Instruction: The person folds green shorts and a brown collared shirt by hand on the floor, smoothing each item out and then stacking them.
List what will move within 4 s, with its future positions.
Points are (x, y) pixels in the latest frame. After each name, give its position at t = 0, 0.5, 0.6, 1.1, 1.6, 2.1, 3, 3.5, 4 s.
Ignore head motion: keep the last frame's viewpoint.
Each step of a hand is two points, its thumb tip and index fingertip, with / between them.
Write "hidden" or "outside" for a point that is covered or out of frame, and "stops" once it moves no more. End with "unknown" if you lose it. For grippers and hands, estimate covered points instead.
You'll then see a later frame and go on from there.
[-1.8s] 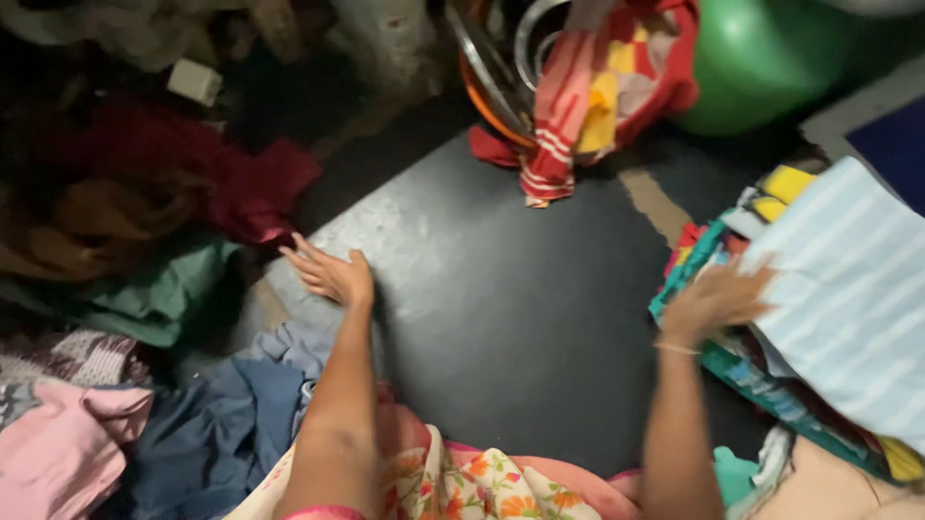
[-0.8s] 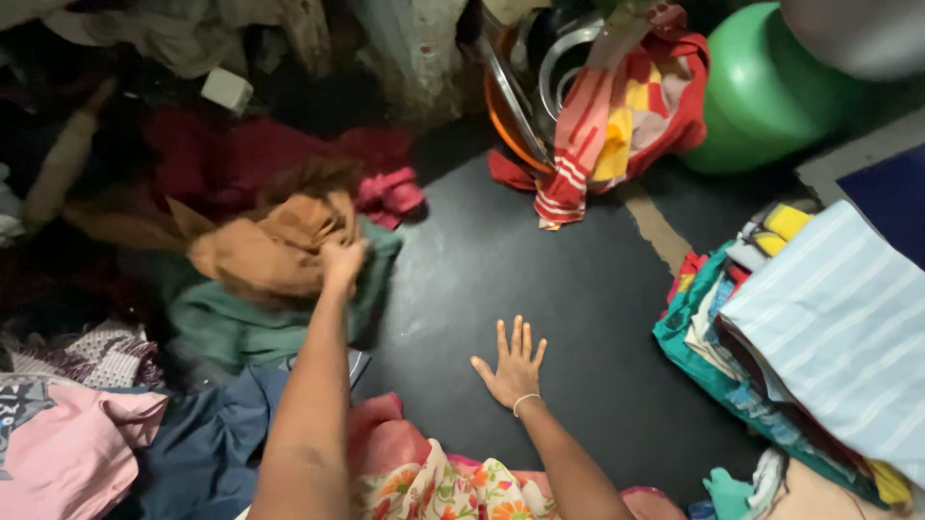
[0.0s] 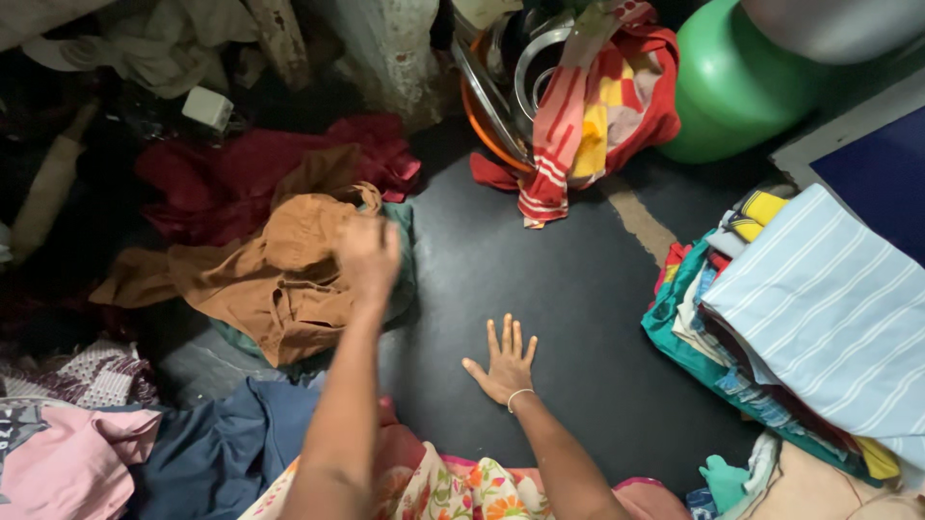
green track pants with white piping: (390, 274) (388, 237) (369, 207) (539, 247) (534, 264) (522, 286) (546, 273) (504, 337) (517, 340)
brown collared shirt: (282, 267) (305, 244) stops
left hand: (397, 225)/(380, 221) (367, 272)/(364, 272) (357, 228)/(355, 231) (556, 298)/(528, 290) (507, 283)/(456, 259) (473, 320)/(468, 300) (453, 253)/(456, 250) (397, 348)/(392, 351) (491, 313)/(487, 295)

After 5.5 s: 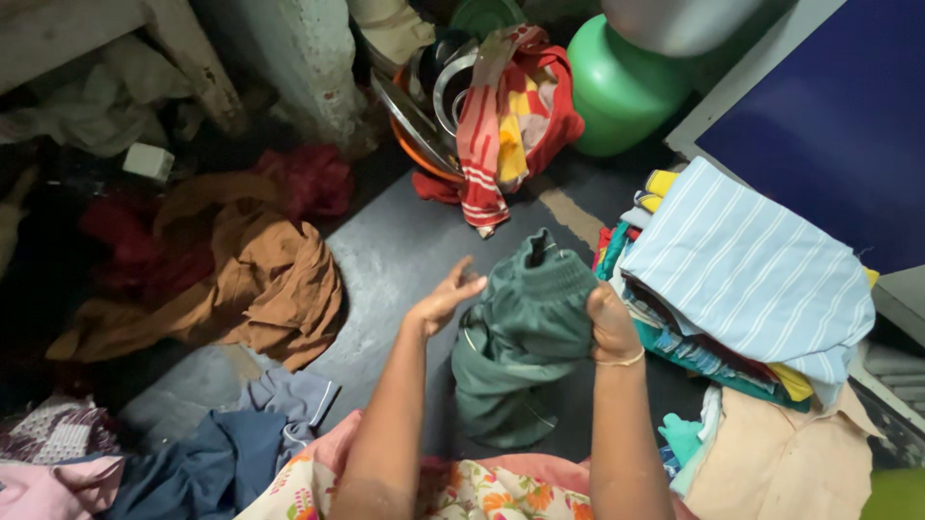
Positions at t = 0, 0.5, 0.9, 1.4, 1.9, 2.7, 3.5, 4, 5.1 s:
green track pants with white piping: (523, 332) (575, 342) (565, 255) (519, 246) (506, 283) (467, 291) (474, 306) stops
left hand: (485, 283)/(465, 256) (501, 288)/(525, 299) (392, 193)/(402, 167) (407, 174)/(383, 153) (475, 289)/(443, 294) (283, 235)/(294, 238) (433, 289)/(433, 288) (433, 292)/(439, 291) (481, 310)/(484, 307)
right hand: (597, 291)/(560, 278) (702, 301)/(654, 279) (803, 265)/(761, 234) (665, 238)/(656, 234) (487, 350)/(493, 348) (634, 303)/(645, 345) (511, 316)/(516, 333) (520, 300)/(525, 326) (513, 303)/(507, 314)

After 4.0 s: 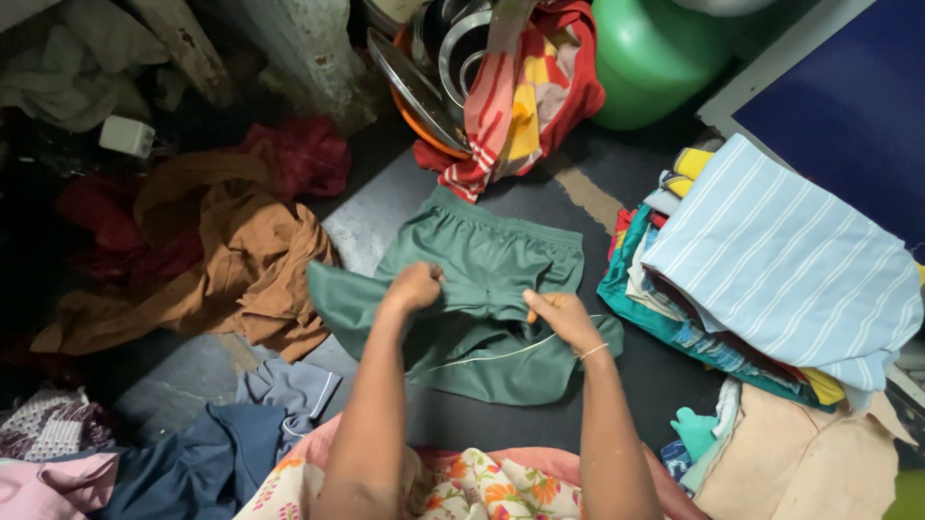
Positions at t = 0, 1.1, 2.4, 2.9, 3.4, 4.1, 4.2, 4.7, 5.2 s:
green track pants with white piping: (477, 300) (475, 306) (477, 312) (483, 340) (485, 336) (496, 324) (503, 313) (504, 329) (537, 340)
left hand: (435, 283)/(441, 281) (488, 305)/(490, 301) (390, 259)/(371, 250) (410, 260)/(393, 263) (439, 246)/(444, 261) (439, 215)/(454, 215) (450, 204)/(468, 200) (519, 180)/(518, 162) (580, 282)/(569, 227)
right hand: (529, 294)/(533, 321) (522, 298)/(515, 308) (584, 291)/(590, 289) (564, 291)/(572, 289) (545, 297)/(551, 288) (602, 256)/(615, 242) (585, 240)/(624, 213) (552, 248)/(532, 224) (619, 234)/(660, 180)

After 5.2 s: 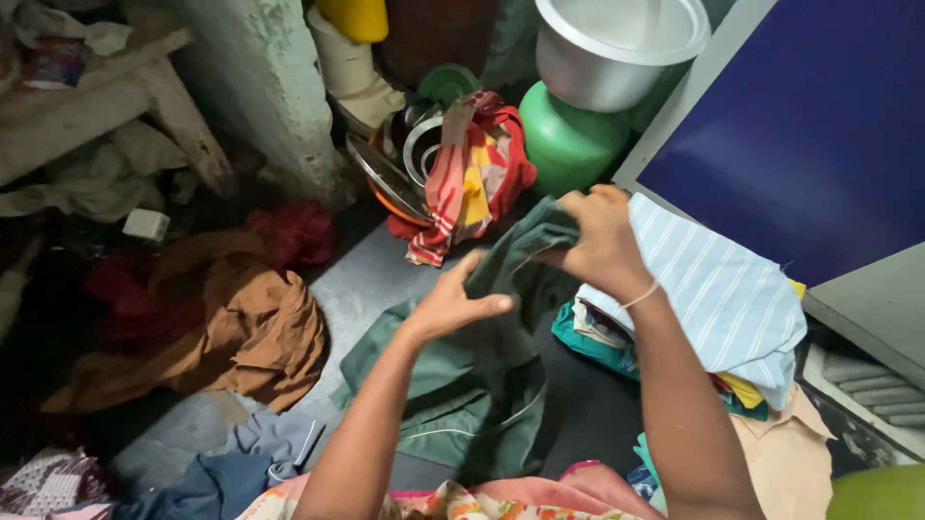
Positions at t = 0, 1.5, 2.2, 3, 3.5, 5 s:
green track pants with white piping: (477, 354) (611, 289) (590, 264) (557, 325) (571, 323) (556, 326)
left hand: (507, 304)/(501, 264) (464, 387)/(456, 373) (319, 307)/(320, 298) (324, 365)/(302, 369) (395, 322)/(382, 319) (266, 315)/(257, 313)
right hand: (530, 263)/(551, 220) (793, 173)/(848, 155) (830, 234)/(843, 222) (735, 248)/(777, 236) (739, 248)/(743, 253) (737, 260)/(743, 267)

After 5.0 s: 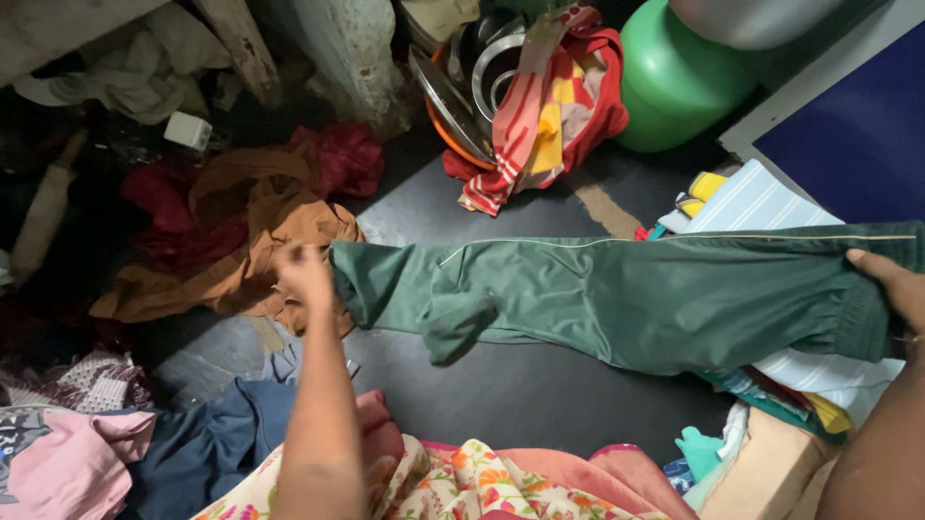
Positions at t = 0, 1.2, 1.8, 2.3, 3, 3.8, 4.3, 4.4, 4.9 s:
green track pants with white piping: (614, 300) (596, 297) (536, 300) (474, 309) (496, 308) stops
left hand: (307, 244)/(298, 241) (351, 288)/(349, 298) (194, 194)/(189, 187) (384, 209)/(376, 210) (427, 311)/(402, 281) (385, 262)/(376, 250) (364, 258)/(343, 248) (356, 259)/(331, 248) (356, 273)/(335, 274)
right hand: (849, 257)/(851, 265) (845, 252)/(833, 270) (820, 252)/(837, 254) (573, 305)/(584, 292) (539, 316)/(543, 312) (496, 263)/(497, 262) (503, 295)/(509, 301) (481, 301)/(501, 300) (516, 301)/(521, 298)

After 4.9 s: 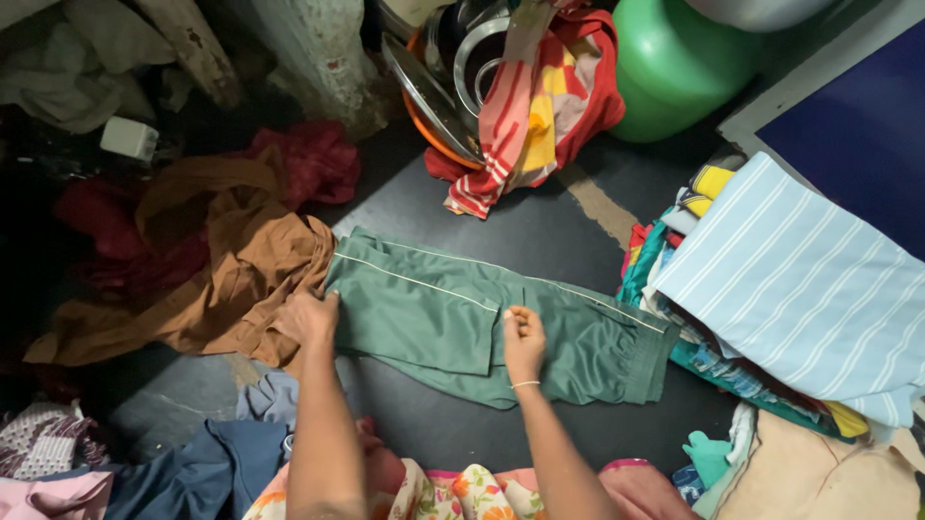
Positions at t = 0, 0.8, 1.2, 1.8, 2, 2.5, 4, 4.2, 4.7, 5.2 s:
green track pants with white piping: (484, 321) (482, 319) (475, 311) (486, 309) (496, 317) (494, 321) (495, 326) (490, 325) (488, 324) (529, 286)
left hand: (334, 294)/(310, 295) (346, 289)/(343, 290) (435, 252)/(421, 226) (423, 274)/(416, 270) (448, 289)/(443, 278) (441, 341)/(408, 295) (447, 348)/(405, 291) (458, 363)/(403, 298) (419, 300)/(392, 287) (460, 265)/(462, 249)
right hand: (509, 316)/(514, 311) (472, 322)/(482, 317) (465, 287)/(436, 291) (523, 315)/(524, 305) (559, 328)/(551, 319) (417, 335)/(426, 306) (429, 350)/(434, 310) (533, 336)/(572, 309) (554, 331)/(563, 335) (597, 290)/(630, 266)

